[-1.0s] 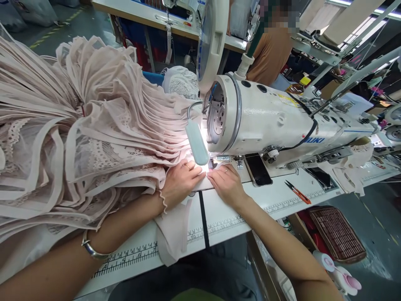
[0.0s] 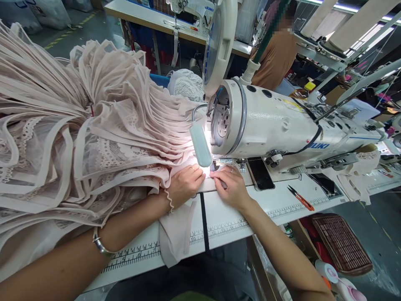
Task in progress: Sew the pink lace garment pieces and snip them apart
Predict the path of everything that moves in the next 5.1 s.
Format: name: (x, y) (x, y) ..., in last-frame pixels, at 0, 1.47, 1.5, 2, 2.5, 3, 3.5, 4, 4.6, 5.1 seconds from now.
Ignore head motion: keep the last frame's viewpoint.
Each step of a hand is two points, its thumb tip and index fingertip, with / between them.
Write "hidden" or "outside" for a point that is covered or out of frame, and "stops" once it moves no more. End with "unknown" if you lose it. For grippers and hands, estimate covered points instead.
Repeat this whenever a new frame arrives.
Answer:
pink lace garment piece: (206, 174) (204, 173) (204, 173) (199, 167) (198, 162) (197, 159) (195, 156) (192, 153) (191, 153) (191, 150)
left hand: (203, 174)/(201, 179) (199, 176)/(207, 168) (199, 176)/(207, 168) (200, 172)/(200, 172) (202, 177)/(198, 169) (199, 165)/(201, 161) (198, 167)/(199, 166) (199, 166)/(200, 164) (201, 164)/(200, 167) (196, 161)/(197, 163)
right hand: (217, 177)/(209, 177) (221, 180)/(207, 176) (221, 180)/(207, 176) (221, 177)/(206, 170) (222, 172)/(212, 165) (223, 173)/(212, 172) (224, 174)/(209, 167) stops

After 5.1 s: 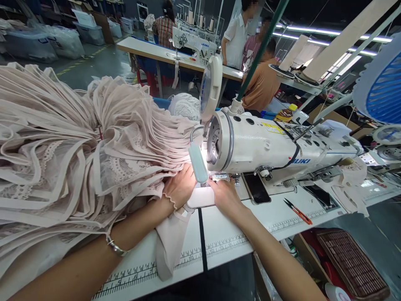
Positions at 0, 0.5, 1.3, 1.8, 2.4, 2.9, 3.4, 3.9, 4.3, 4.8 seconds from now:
pink lace garment piece: (171, 241) (186, 220) (186, 208) (179, 185) (195, 195) (194, 189) (189, 189) (190, 186) (189, 186) (190, 189)
left hand: (194, 176)/(195, 178) (187, 202)/(189, 210) (195, 213)/(202, 216) (188, 194)/(194, 190) (202, 208)/(209, 198) (198, 200)/(204, 189) (193, 202)/(209, 193) (198, 202)/(207, 194) (198, 198)/(206, 196) (206, 204)/(209, 194)
right hand: (219, 189)/(206, 180) (215, 182)/(214, 179) (234, 173)/(232, 169) (236, 175)/(233, 174) (216, 191)/(216, 193) (224, 188)/(218, 189) (211, 191)/(211, 191) (209, 199)/(208, 191) (208, 197)/(203, 189) (213, 189)/(205, 182)

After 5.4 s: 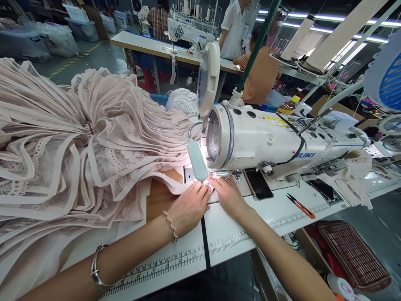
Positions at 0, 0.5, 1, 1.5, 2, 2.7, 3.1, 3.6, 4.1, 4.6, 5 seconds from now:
pink lace garment piece: (193, 186) (191, 185) (194, 185) (199, 186) (200, 184) (197, 183) (198, 183) (198, 185) (201, 186) stops
left hand: (209, 204)/(210, 190) (209, 199)/(211, 186) (209, 197)/(211, 184) (192, 187)/(198, 192) (197, 186)/(201, 185) (199, 190)/(201, 193) (199, 189)/(202, 190) (201, 188)/(200, 192) (197, 193)/(203, 190) (197, 190)/(203, 188) (196, 187)/(205, 183)
right hand: (219, 186)/(207, 179) (217, 186)/(206, 181) (214, 184)/(206, 183) (220, 185)/(205, 183) (221, 187)/(205, 181) (209, 189)/(209, 194) (212, 185)/(210, 190) (218, 192)/(207, 191) (219, 190)/(206, 193) (219, 191)/(207, 190) (218, 190)/(206, 186)

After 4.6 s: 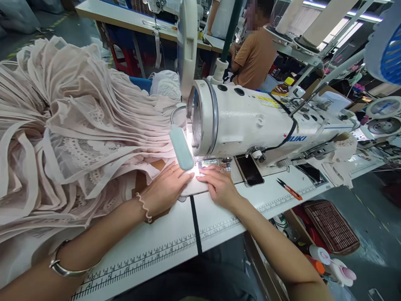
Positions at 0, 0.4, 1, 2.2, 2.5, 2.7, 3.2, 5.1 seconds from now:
pink lace garment piece: (193, 177) (192, 176) (188, 171) (179, 157) (177, 155) (177, 155) (175, 154) (154, 131)
left hand: (186, 180)/(193, 177) (185, 177)/(194, 173) (187, 173)/(192, 165) (189, 168)/(192, 169) (189, 168)/(192, 168) (189, 168)/(191, 169) (189, 169)/(192, 167) (163, 136)/(162, 146)
right hand: (210, 180)/(197, 180) (209, 180)/(196, 175) (210, 178)/(195, 170) (213, 174)/(197, 168) (211, 175)/(197, 168) (210, 175)/(197, 168) (211, 175)/(197, 168) (293, 189)/(288, 189)

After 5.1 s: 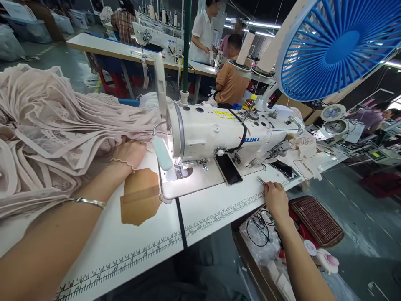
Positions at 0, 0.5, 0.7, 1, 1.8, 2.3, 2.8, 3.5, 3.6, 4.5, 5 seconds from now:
bundle of pink lace garment pieces: (60, 130) (60, 130) (60, 130) (60, 130) (60, 130) (60, 130) (8, 207) (10, 203) (11, 196) outside (1, 207)
orange thread snips: (266, 185) (180, 200) (160, 195) (164, 198) outside outside outside outside outside outside (186, 242)
pink lace garment piece: (141, 144) (144, 200) (142, 204) (123, 217) outside outside outside outside outside hidden hidden
left hand: (149, 148)/(148, 156) (145, 200)/(142, 208) (146, 199)/(143, 208) (128, 207)/(126, 218) outside outside outside (143, 286)/(161, 260) (152, 270)/(162, 253) (147, 280)/(155, 269) (157, 261)/(163, 240)
right hand: (267, 184)/(264, 185) (179, 200)/(180, 197) (162, 194)/(164, 198) (163, 197)/(166, 196) outside outside outside (164, 290)/(170, 299) (169, 292)/(173, 300) (170, 297)/(173, 288) (185, 229)/(186, 225)

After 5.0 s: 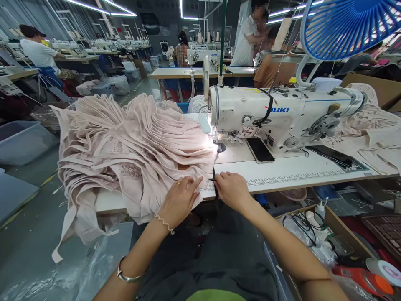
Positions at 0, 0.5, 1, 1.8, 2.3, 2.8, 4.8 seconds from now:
orange thread snips: (216, 181) (219, 169) (218, 168) (221, 166) (214, 169) (221, 163) (163, 153)
left hand: (197, 191)/(201, 181) (205, 180)/(204, 181) (204, 179)/(204, 182) stops
right hand: (216, 182)/(217, 182) (217, 170)/(220, 171) (217, 169)/(219, 168) (220, 167)/(222, 167) (213, 172)/(215, 171) (222, 165)/(223, 164) (172, 155)/(168, 154)

